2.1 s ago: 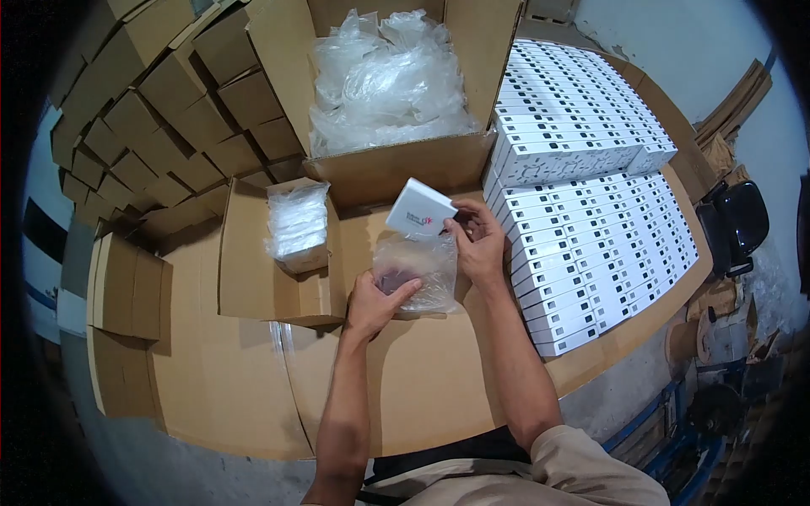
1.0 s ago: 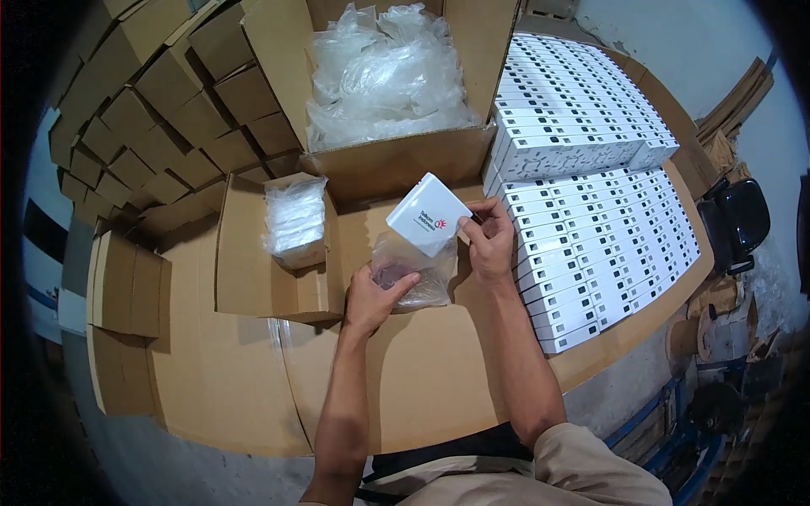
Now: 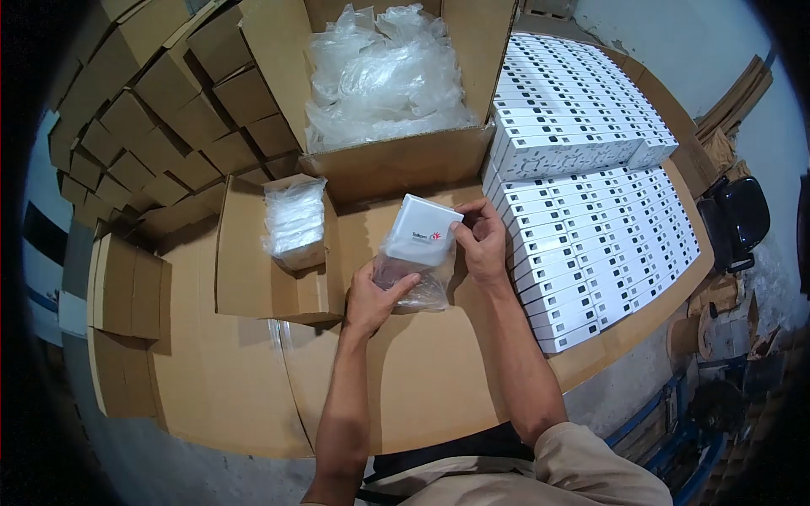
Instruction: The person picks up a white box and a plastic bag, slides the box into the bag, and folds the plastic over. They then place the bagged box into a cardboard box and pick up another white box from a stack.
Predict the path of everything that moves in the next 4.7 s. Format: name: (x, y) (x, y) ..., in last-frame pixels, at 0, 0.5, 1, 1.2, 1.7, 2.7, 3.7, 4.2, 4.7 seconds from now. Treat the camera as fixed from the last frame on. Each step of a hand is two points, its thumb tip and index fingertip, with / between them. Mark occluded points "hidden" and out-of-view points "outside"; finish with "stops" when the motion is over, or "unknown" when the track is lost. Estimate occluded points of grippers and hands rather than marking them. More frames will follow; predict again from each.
white box with red logo: (423, 231) (415, 239) (403, 235) (405, 247) (411, 261) stops
clear plastic bag: (415, 275) (412, 276) (407, 270) (407, 266) (410, 256) stops
left hand: (416, 277)/(405, 261) (399, 259)/(399, 252) (379, 248)/(387, 240) (369, 247)/(386, 240) (371, 246)/(386, 238) (395, 255)/(392, 243) (388, 241)/(374, 238) (388, 243)/(375, 240) (386, 248)/(363, 241)
right hand: (451, 226)/(459, 211) (438, 232)/(444, 212) (423, 256)/(427, 207) (423, 249)/(425, 215) (430, 242)/(432, 237) (426, 256)/(422, 242) (426, 256)/(421, 224) (427, 257)/(420, 237) (425, 261)/(425, 243)

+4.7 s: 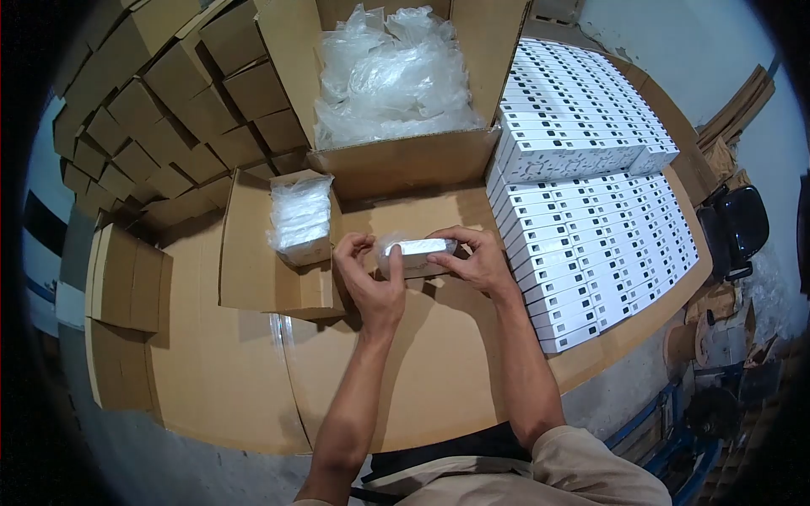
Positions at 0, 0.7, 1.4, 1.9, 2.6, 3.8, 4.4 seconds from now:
white box with red logo: (419, 257) (422, 257) (416, 254) (405, 222) (294, 239) (299, 252) (303, 249)
clear plastic bag: (416, 254) (422, 255) (416, 253) (401, 219) (290, 240) (297, 250) (302, 247)
left hand: (392, 245)/(370, 237) (407, 257)/(403, 244) (410, 264)/(380, 230) (406, 357)/(383, 314) (407, 390)/(389, 356) (407, 388)/(390, 356) (417, 349)/(398, 314)
right hand: (430, 259)/(430, 242) (432, 259)/(430, 238) (435, 256)/(432, 238) (435, 236)/(443, 218) (332, 239)/(324, 225) (319, 251)/(316, 242) (370, 267)/(361, 212)

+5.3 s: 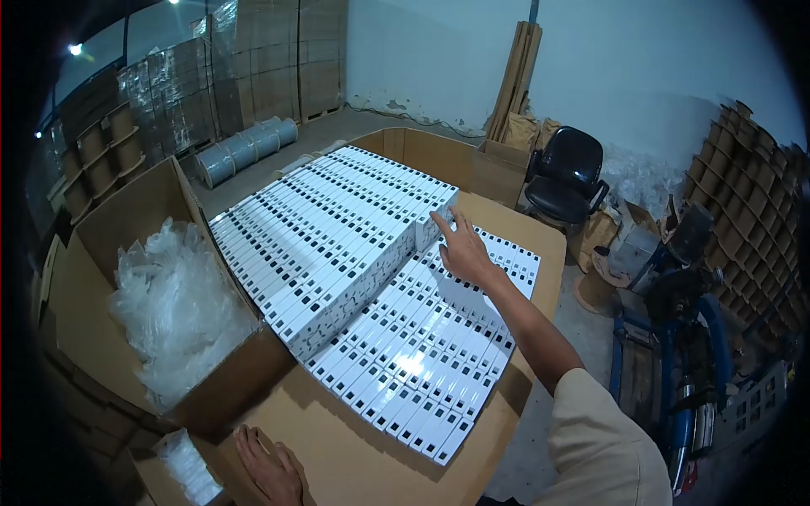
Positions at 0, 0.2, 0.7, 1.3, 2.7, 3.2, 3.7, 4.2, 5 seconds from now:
white box with red logo: (430, 228) (430, 228) (437, 237) (431, 275) (253, 430) (253, 421) (260, 428) stops
left hand: (275, 449)/(254, 432) (280, 443)/(256, 430) (277, 447)/(255, 431) (277, 451)/(255, 434) (238, 442)/(244, 439) (255, 444)/(239, 434) (258, 449)/(243, 438) (262, 452)/(233, 435) (152, 329)/(140, 329)
right hand: (445, 247)/(434, 214) (447, 243)/(434, 217) (454, 241)/(449, 222) (441, 280)/(438, 261) (276, 442)/(260, 425) (283, 426)/(271, 403) (286, 427)/(273, 407) (293, 429)/(273, 404) (302, 427)/(281, 400)

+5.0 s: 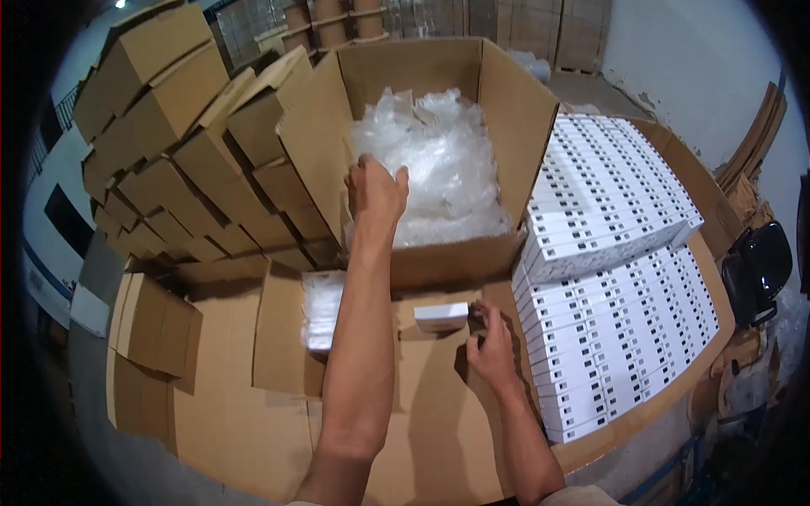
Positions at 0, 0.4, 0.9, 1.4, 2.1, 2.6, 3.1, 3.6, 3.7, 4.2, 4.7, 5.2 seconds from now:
clear plastic bag: hidden (386, 124) (385, 96) (439, 342) (435, 367) (445, 371) (447, 385) (445, 369) (444, 368) (437, 367) stops
left hand: (395, 173)/(378, 167) (389, 130)/(381, 127) (365, 114)/(351, 113) (431, 358)/(423, 337) (402, 348)/(415, 351) (407, 349)/(418, 357) (435, 359)/(432, 356) (410, 351)/(422, 356) (418, 353)/(428, 362) (436, 359)/(428, 355) (441, 369)/(431, 361) (440, 368)/(431, 359)
right hand: (477, 337)/(481, 303) (475, 338)/(479, 306) (480, 340)/(486, 310) (491, 355)/(489, 343) (458, 365)/(466, 367) (478, 344)/(480, 350) (465, 355)/(466, 353) (480, 351)/(480, 353) (477, 353)/(478, 354) (475, 350)/(473, 352) (456, 361)/(462, 339) (454, 361)/(460, 356)

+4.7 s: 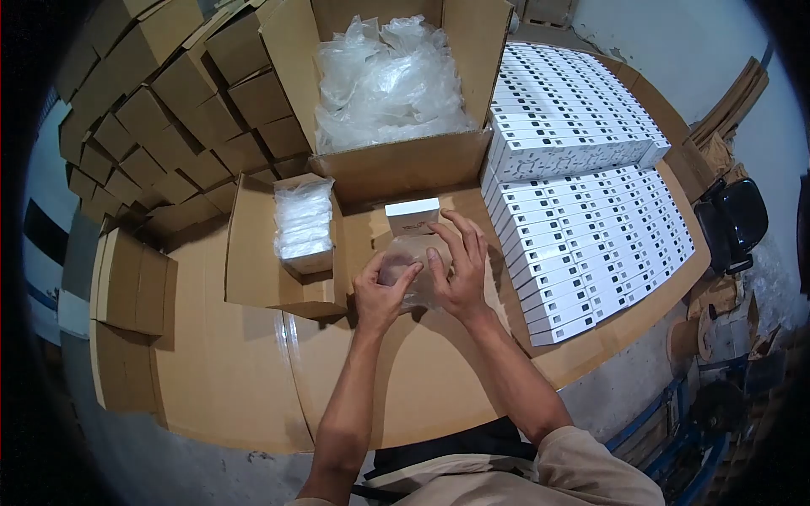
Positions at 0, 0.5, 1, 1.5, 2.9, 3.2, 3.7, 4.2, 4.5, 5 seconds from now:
white box with red logo: (413, 215) (413, 215) (413, 215) (413, 215) (429, 191) (421, 200) (421, 224) (417, 234) (415, 242) (411, 243)
left hand: (417, 267)/(407, 260) (417, 266)/(406, 258) (419, 271)/(411, 253) (422, 279)/(405, 264) (419, 275)/(402, 260) (419, 275)/(403, 258) (418, 275)/(403, 259) (417, 270)/(405, 258) (402, 257)/(403, 253) (383, 248)/(398, 249)
right hand: (432, 253)/(435, 227) (430, 254)/(435, 246) (422, 270)/(426, 252) (415, 255)/(414, 238) (456, 209)/(468, 203) (454, 212)/(464, 207) (453, 216)/(461, 212) (445, 220)/(448, 210) (434, 230)/(434, 212) (424, 259)/(425, 212)

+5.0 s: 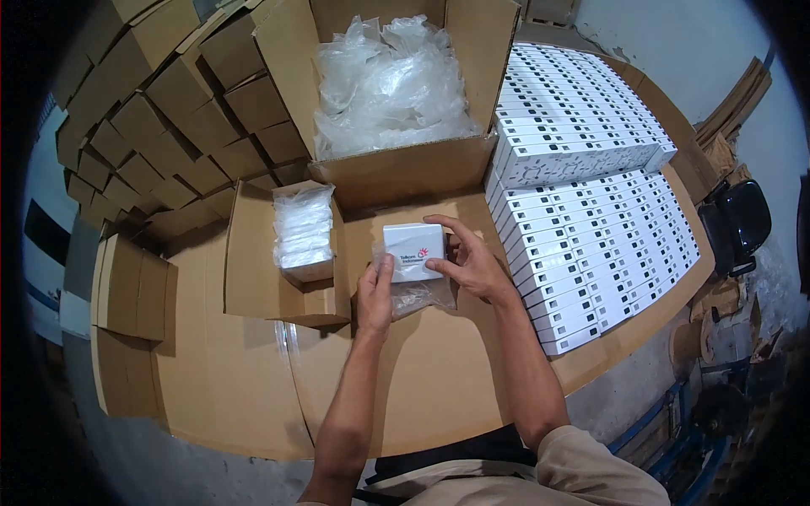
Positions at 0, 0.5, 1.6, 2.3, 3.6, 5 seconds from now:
white box with red logo: (414, 252) (412, 269) (410, 263) stops
clear plastic bag: (414, 277) (415, 275) (407, 258) stops
left hand: (385, 257)/(400, 256) (377, 253)/(391, 237) (356, 253)/(376, 230) (400, 259)/(397, 252) (390, 253)/(374, 245) (404, 268)/(379, 241)
right hand: (427, 269)/(427, 220) (431, 255)/(427, 244) (429, 250)/(426, 221) (432, 253)/(428, 247) (430, 266)/(423, 247) (432, 266)/(428, 246)

